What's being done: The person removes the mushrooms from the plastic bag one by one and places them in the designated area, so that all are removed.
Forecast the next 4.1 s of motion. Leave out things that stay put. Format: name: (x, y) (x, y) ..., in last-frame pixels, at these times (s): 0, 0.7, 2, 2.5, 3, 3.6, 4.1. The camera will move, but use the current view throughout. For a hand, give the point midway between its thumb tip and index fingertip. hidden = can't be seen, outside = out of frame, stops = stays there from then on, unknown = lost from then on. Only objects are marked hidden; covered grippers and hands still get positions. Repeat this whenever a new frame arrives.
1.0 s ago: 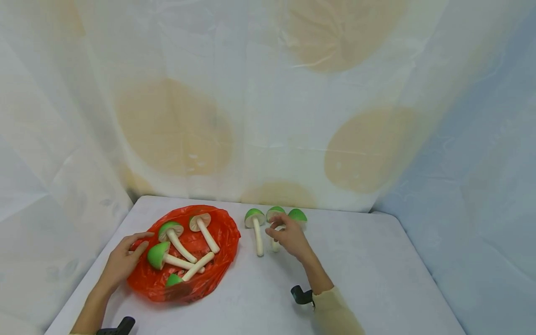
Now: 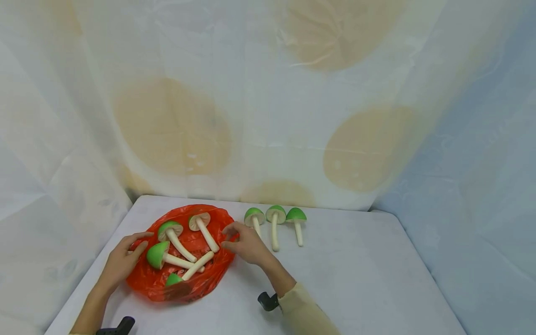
right hand: (224, 239) (212, 250) (210, 254) (211, 261) (213, 266) stops

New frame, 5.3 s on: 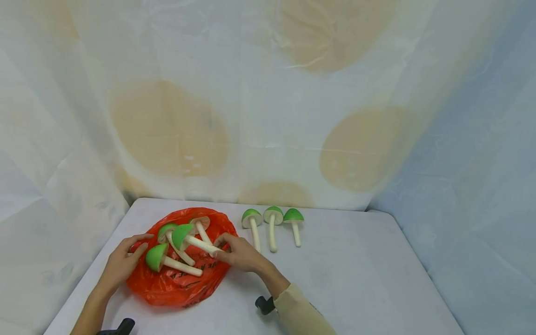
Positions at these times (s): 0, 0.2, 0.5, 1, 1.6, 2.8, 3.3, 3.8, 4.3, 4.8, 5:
green-capped mushroom with white stem: (193, 241) (197, 236) (204, 233) (209, 227) (222, 222) (262, 214) (280, 213) (296, 214) (311, 216) (314, 222) (314, 224)
right hand: (215, 252) (218, 249) (220, 247) (225, 244) (235, 239) (268, 232) (284, 231) (299, 231) (313, 233) (318, 237) (318, 238)

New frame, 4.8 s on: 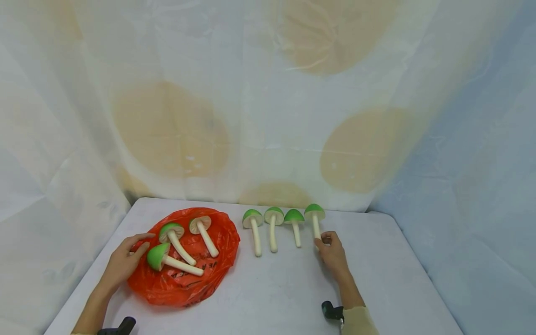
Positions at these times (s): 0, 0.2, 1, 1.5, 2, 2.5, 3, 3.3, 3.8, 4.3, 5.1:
right hand: (319, 237) (319, 238) (319, 238) (319, 236) (317, 232) (318, 232) (318, 231) (317, 233) (313, 232) (312, 229) (306, 222)

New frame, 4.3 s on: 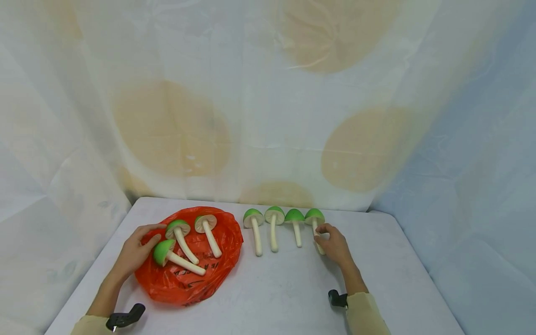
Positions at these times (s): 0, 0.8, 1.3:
right hand: (317, 233) (310, 226) (283, 226)

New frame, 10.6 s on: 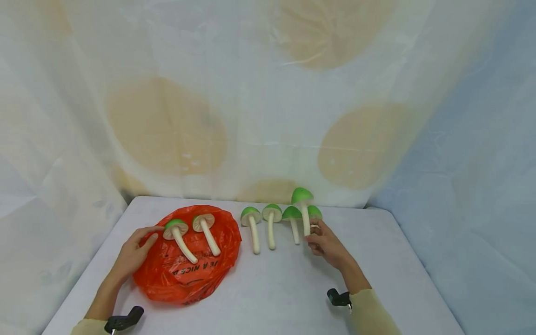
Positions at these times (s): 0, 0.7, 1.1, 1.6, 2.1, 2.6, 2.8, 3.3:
green-capped mushroom with white stem: (304, 207) (332, 213) (333, 219) stops
right hand: (306, 230) (337, 234) (339, 238) (340, 239) (339, 239) (337, 234) (327, 227) (282, 215)

